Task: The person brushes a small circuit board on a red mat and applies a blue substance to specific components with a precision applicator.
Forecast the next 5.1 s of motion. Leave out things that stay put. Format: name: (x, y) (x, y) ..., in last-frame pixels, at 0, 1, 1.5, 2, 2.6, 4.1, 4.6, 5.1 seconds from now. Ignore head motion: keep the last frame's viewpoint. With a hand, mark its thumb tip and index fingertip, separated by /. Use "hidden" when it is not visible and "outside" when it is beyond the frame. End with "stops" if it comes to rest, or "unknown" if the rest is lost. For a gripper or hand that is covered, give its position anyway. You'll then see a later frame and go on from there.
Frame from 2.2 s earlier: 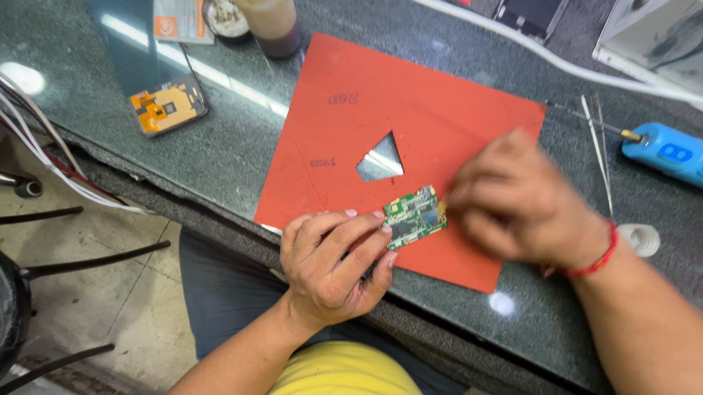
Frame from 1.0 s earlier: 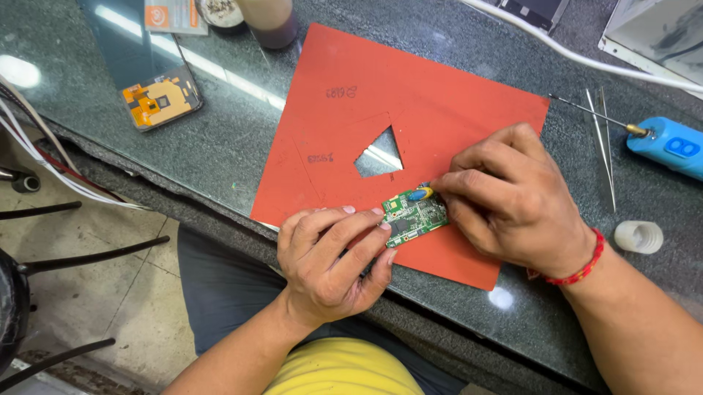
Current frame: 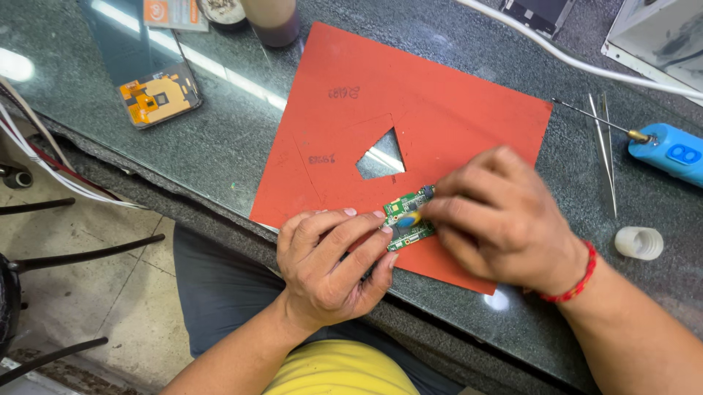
blue, yellow and green toothbrush: (416, 216) (406, 233) (390, 235) (401, 234) (424, 221) (407, 227) (403, 236) (410, 236)
left hand: (392, 252)/(387, 231) (396, 251)/(375, 252) (393, 251)/(375, 250) (391, 246)/(373, 250) (381, 253)/(373, 251) (380, 255)/(372, 250) (379, 255)/(373, 251) (379, 256)/(369, 255)
right hand: (446, 216)/(435, 199) (429, 243)/(413, 226) (427, 233)/(414, 217) (426, 240)/(410, 224) (446, 239)/(430, 222) (426, 243)/(414, 226) (428, 245)/(414, 230) (438, 237)/(422, 221)

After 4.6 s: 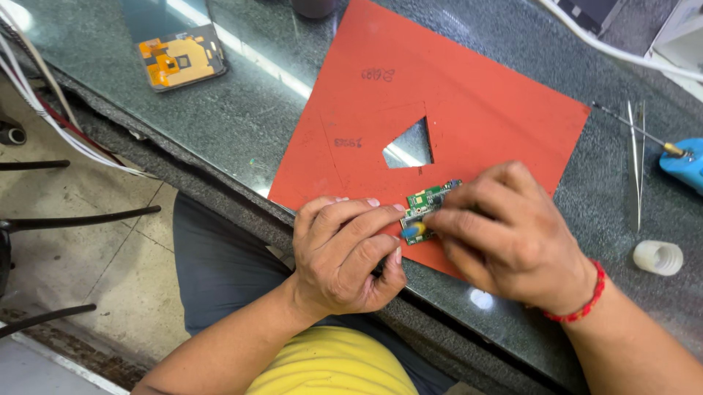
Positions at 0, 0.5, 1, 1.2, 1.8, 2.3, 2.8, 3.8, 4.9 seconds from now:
blue, yellow and green toothbrush: (421, 228) (428, 229) (446, 214) (437, 203) (450, 214) (445, 194) (465, 211) (448, 229) (463, 182)
right hand: (445, 238)/(434, 222) (457, 231)/(444, 214) (469, 216)/(457, 200) (459, 219)/(445, 204) (473, 219)/(461, 203) (468, 200)/(459, 184) (491, 206)/(480, 192) (482, 220)/(473, 210) (479, 206)/(469, 193)

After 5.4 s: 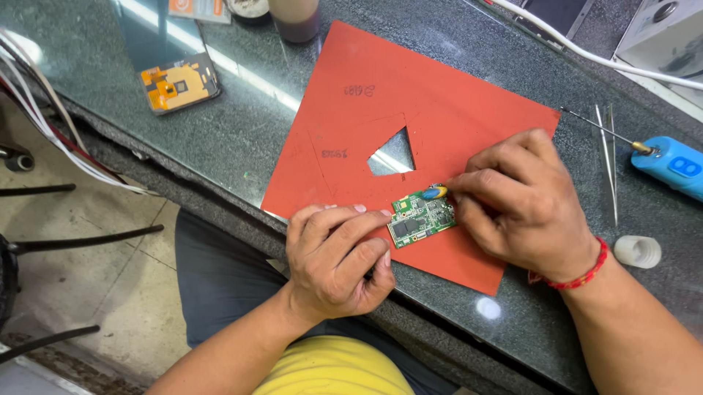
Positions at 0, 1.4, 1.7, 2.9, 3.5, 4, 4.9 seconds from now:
small green circuit board: (422, 216) (434, 237) (434, 238) (411, 213) (417, 231) (407, 226) (408, 226)
blue, yellow and green toothbrush: (442, 191) (471, 170) (480, 171) (458, 164) (447, 248) (435, 210) (438, 212)
left hand: (385, 251)/(379, 244) (408, 260)/(415, 216) (403, 255)/(428, 208) (436, 264)/(398, 166) (400, 263)/(415, 203) (398, 251)/(382, 217) (397, 251)/(383, 217)
right hand: (454, 208)/(447, 200) (481, 177)/(480, 166) (489, 176)/(486, 169) (482, 171)/(470, 158) (478, 221)/(466, 216) (457, 220)/(439, 204) (455, 232)/(433, 219)

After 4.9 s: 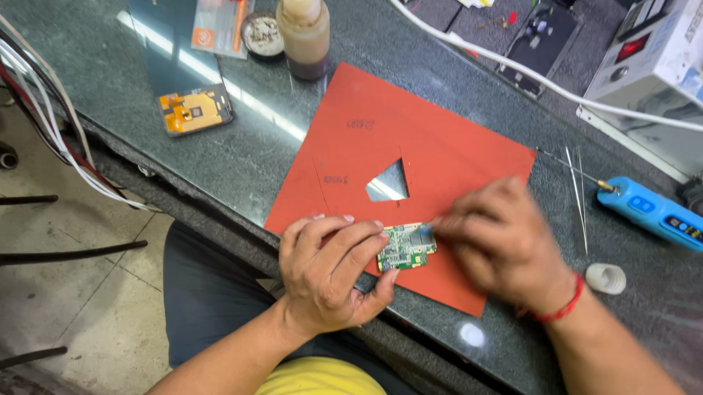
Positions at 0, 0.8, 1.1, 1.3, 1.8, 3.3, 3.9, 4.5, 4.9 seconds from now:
small green circuit board: (405, 246) (407, 246) (405, 245) (405, 246) (401, 247) (395, 235) (397, 233) (401, 240) (410, 233)
blue, yellow and green toothbrush: (432, 234) (432, 235) (432, 245) (435, 234) (423, 250) (404, 221) (401, 251) (426, 221) (426, 210)
right hand: (447, 253)/(428, 240) (445, 254)/(429, 247) (460, 251)/(436, 238) (458, 242)/(437, 228) (451, 258)/(430, 246) (428, 242)/(406, 236) (436, 246)/(416, 238) (456, 236)/(437, 226) (449, 212)/(438, 208)

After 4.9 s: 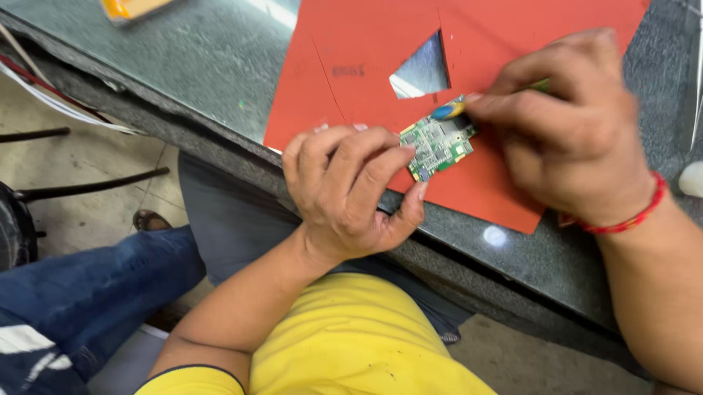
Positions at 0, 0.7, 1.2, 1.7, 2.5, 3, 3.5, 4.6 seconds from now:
small green circuit board: (438, 140) (436, 143) (481, 139) (487, 159) (479, 132) (477, 130) (476, 131) (460, 103)
blue, yellow and green toothbrush: (459, 108) (450, 124) (521, 56) (530, 29) (515, 45) (511, 44) (508, 47) (486, 129)
left hand: (424, 180)/(406, 147) (421, 181)/(406, 146) (499, 258)/(479, 209) (458, 183)/(499, 116) (446, 159)/(452, 145) (445, 162)/(447, 145) (456, 154)/(451, 145) (426, 144)/(437, 110)
right hand: (492, 106)/(477, 102) (509, 112)/(479, 110) (530, 61)/(532, 46) (548, 37)/(548, 29) (529, 59)/(534, 38) (527, 59)/(528, 38) (523, 59)/(524, 41) (514, 132)/(501, 112)

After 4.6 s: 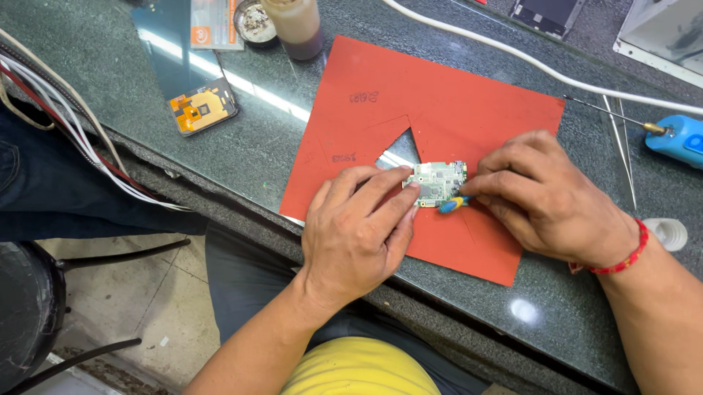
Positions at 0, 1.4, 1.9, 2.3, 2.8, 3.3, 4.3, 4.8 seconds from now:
blue, yellow and green toothbrush: (461, 202) (462, 189) (440, 206) (454, 190) (444, 200) (436, 203) (455, 187) (446, 193)
right hand: (485, 204)/(470, 189) (487, 193)/(470, 182) (486, 204)/(459, 190) (481, 194)/(463, 186) (485, 194)/(464, 192) (473, 207)/(451, 198) (483, 201)/(458, 195) (492, 191)/(464, 182)

